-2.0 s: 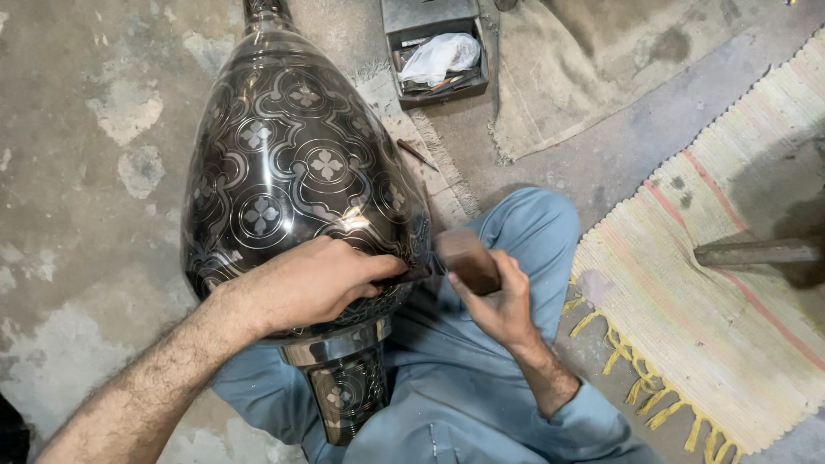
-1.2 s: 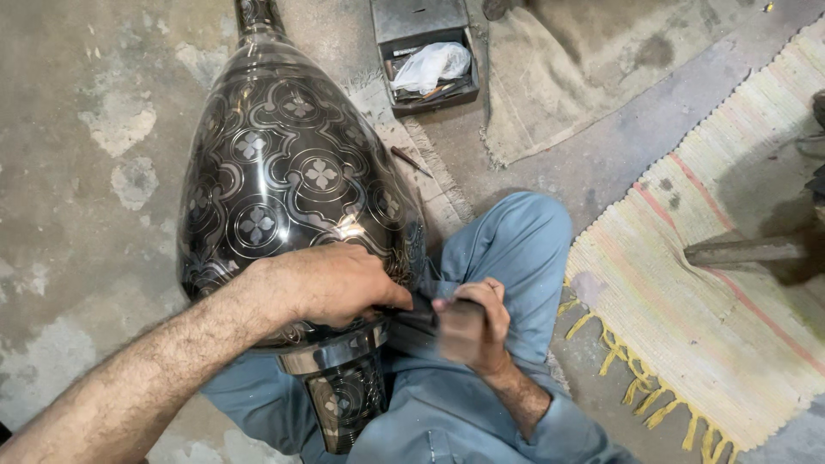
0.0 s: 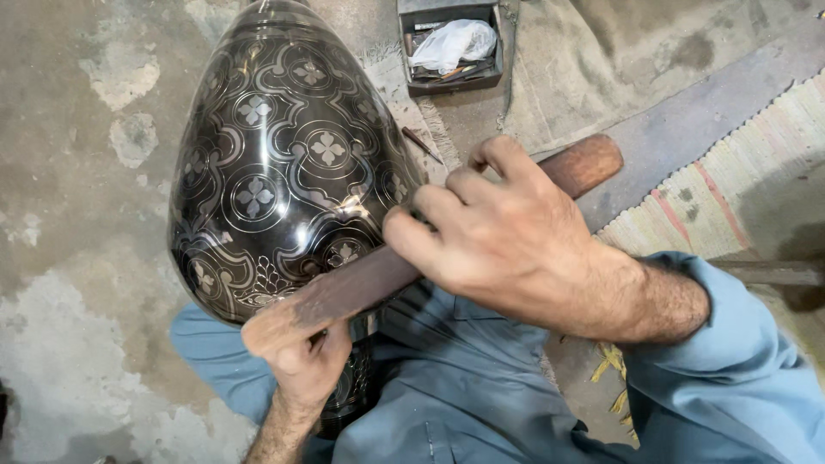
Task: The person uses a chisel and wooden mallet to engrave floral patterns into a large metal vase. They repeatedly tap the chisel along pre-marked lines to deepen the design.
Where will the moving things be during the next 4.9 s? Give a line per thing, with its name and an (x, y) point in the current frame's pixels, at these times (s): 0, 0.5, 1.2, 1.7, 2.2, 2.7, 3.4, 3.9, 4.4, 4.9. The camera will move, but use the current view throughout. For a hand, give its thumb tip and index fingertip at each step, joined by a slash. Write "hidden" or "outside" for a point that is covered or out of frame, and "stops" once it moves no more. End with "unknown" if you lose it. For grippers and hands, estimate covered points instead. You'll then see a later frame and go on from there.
wooden stick mallet: (432, 245) (398, 241) (454, 227) (521, 255) (465, 242) (402, 216) (350, 260) (374, 254) (357, 285) (385, 247)
small dark chisel: hidden hidden hidden (410, 262) (377, 243) (329, 280) hidden hidden hidden hidden
left hand: (334, 310)/(339, 292) (341, 288)/(339, 269) (369, 278)/(376, 254) (383, 280)/(408, 256) (369, 269)/(375, 236) (340, 288)/(329, 269) (339, 292)/(329, 284) (338, 297)/(324, 285) (338, 303)/(331, 293) (332, 295)/(332, 280)
right hand: (429, 243)/(409, 222) (443, 230)/(423, 198) (470, 234)/(478, 208) (464, 266)/(480, 261) (444, 269)/(460, 259) (427, 237)/(428, 202) (401, 247)/(377, 215) (381, 250)/(368, 232) (374, 261)/(368, 249) (413, 249)/(384, 224)

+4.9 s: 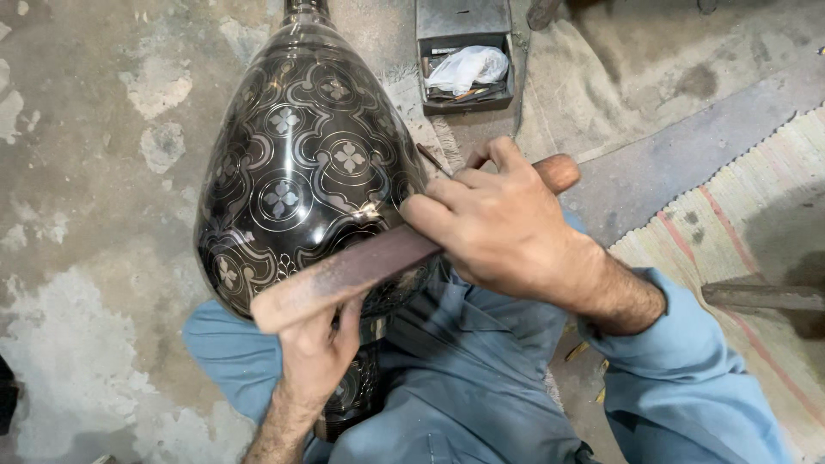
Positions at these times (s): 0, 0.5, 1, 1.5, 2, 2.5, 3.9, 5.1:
wooden stick mallet: (412, 242) (524, 238) (473, 266) (437, 249) (433, 228) (458, 222) (420, 244) (434, 246)
small dark chisel: hidden (388, 265) (428, 274) (365, 256) (367, 261) (369, 266) (382, 266) hidden
left hand: (347, 300)/(348, 283) (366, 297)/(374, 262) (370, 289)/(416, 271) (364, 283)/(362, 247) (366, 287)/(369, 256) (361, 292)/(361, 260) (368, 290)/(379, 255) (349, 300)/(344, 276)
right hand: (445, 247)/(414, 214) (465, 256)/(472, 225) (465, 278)/(481, 263) (458, 273)/(467, 251) (461, 234)/(457, 201) (466, 242)/(464, 204) (431, 274)/(444, 252) (468, 254)/(464, 227)

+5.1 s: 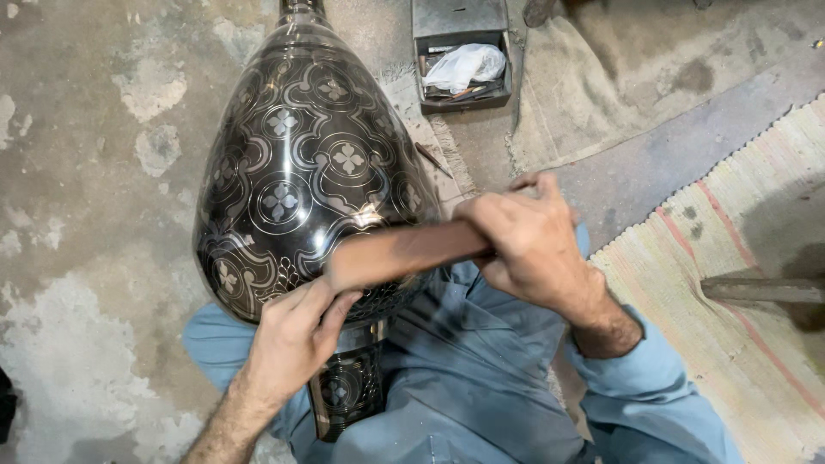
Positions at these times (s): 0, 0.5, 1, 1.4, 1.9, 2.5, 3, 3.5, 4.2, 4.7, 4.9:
wooden stick mallet: (438, 244) (371, 320) (417, 225) (441, 246) (472, 249) (492, 255) (439, 246) (450, 239) (422, 234) (452, 243) (482, 246)
small dark chisel: hidden (317, 320) (376, 268) (386, 269) (398, 271) (394, 276) (349, 298) (336, 310) (347, 295) (365, 281) (377, 276)
left hand: (350, 301)/(344, 276) (338, 324)/(324, 318) (363, 294)/(365, 256) (367, 300)/(374, 268) (370, 301)/(385, 266) (369, 301)/(389, 274) (348, 313)/(341, 292) (347, 308)/(346, 295) (353, 302)/(346, 282) (351, 306)/(355, 285) (357, 306)/(366, 280)
right hand: (474, 252)/(471, 223) (384, 272)/(377, 258) (451, 245)/(453, 218) (483, 247)/(468, 221) (477, 253)/(482, 224) (488, 273)/(494, 235) (473, 243)/(463, 210) (472, 224)/(455, 211) (451, 242)/(440, 202) (462, 233)/(455, 204) (459, 255)/(465, 218)

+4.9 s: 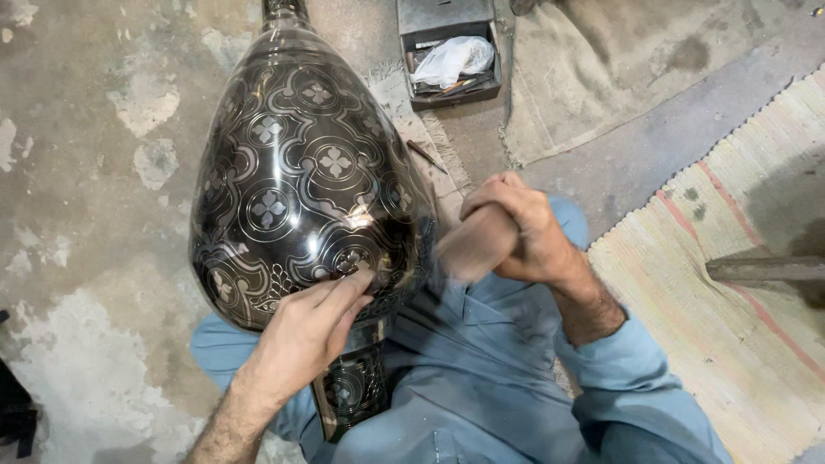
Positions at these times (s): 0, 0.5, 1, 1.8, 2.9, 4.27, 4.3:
wooden stick mallet: (481, 241) (464, 274) (478, 249) (342, 219) (455, 312) (466, 204) (464, 215)
small dark chisel: (375, 277) (386, 267) (398, 257) (331, 271) (409, 304) (390, 252) (389, 252)
left hand: (357, 310)/(365, 282) (363, 297)/(404, 272) (369, 281)/(392, 249) (339, 291)/(333, 260) (356, 297)/(415, 293) (377, 283)/(386, 247) (377, 283)/(385, 246)
right hand: (458, 251)/(461, 213) (473, 265)/(477, 253) (455, 270)/(471, 253) (397, 227)/(388, 187) (436, 298)/(455, 286) (462, 231)/(471, 201) (465, 233)/(473, 202)

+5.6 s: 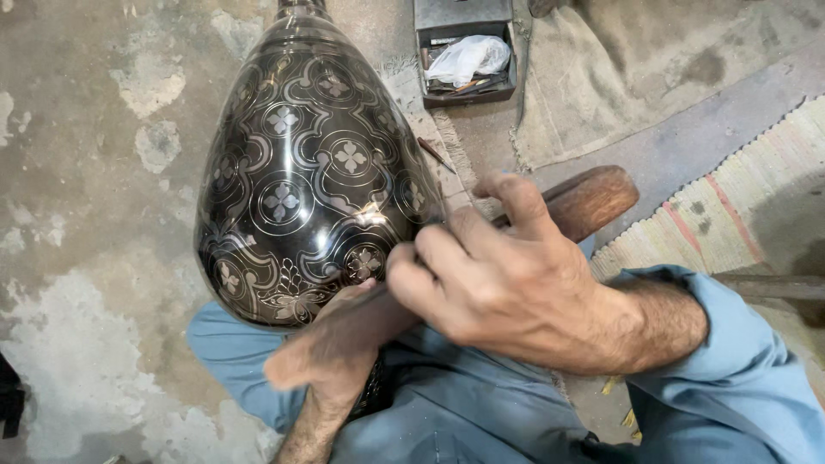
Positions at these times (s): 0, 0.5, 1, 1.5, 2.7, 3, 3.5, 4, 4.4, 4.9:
wooden stick mallet: (451, 278) (543, 201) (595, 254) (704, 368) (401, 184) (514, 224) (452, 214) (475, 87) (496, 91) (434, 106)
small dark chisel: hidden (271, 303) (261, 309) (318, 277) (274, 261) (291, 240) (371, 190) (380, 197) (367, 194) (375, 203)
left hand: (368, 298)/(377, 284) (311, 299)/(282, 290) (302, 296)/(271, 286) (336, 293)/(324, 262) (311, 274)/(291, 248) (318, 265)/(302, 232) (371, 224)/(368, 181) (373, 233)/(374, 189) (369, 232)/(366, 188) (370, 238)/(369, 195)
right hand: (414, 260)/(409, 238) (467, 247)/(480, 226) unknown

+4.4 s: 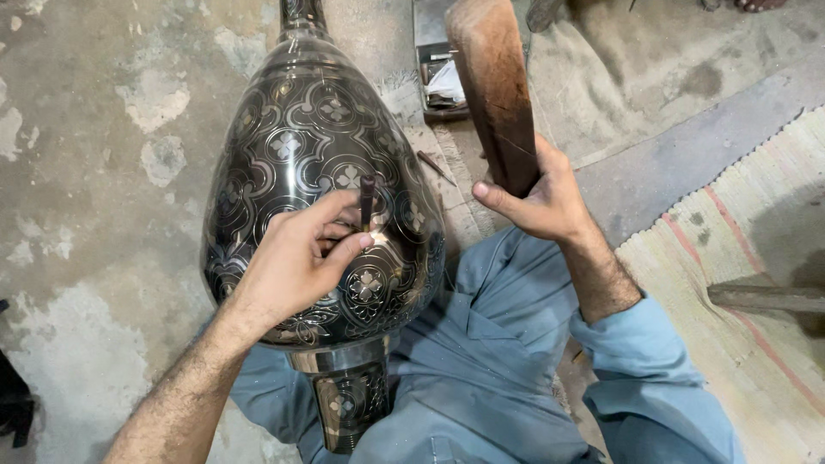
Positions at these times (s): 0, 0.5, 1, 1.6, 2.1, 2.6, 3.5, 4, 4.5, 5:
wooden stick mallet: (496, 97) (433, 113) (475, 118) (508, 215) (476, 243) (499, 222) (390, 150) (390, 179) (439, 109) (456, 184)
small dark chisel: (366, 204) (374, 212) (384, 220) (418, 233) (421, 228) (426, 239) (352, 227) (330, 247) (361, 227) (393, 233)
left hand: (368, 242)/(365, 198) (369, 248)/(367, 205) (376, 253)/(380, 208) (390, 256)/(417, 226) (389, 256)/(425, 223) (396, 262)/(428, 233) (359, 254)/(342, 216) (346, 262)/(322, 244) (359, 260)/(353, 220) (377, 262)/(392, 227)
right hand: (472, 190)/(484, 146) (454, 190)/(460, 143) (456, 197)/(464, 155) (480, 251)/(501, 241) (465, 283)/(479, 266) (472, 255)/(484, 243) (444, 180)/(445, 138) (433, 167)/(414, 145) (421, 189)/(437, 162) (452, 219)/(470, 205)

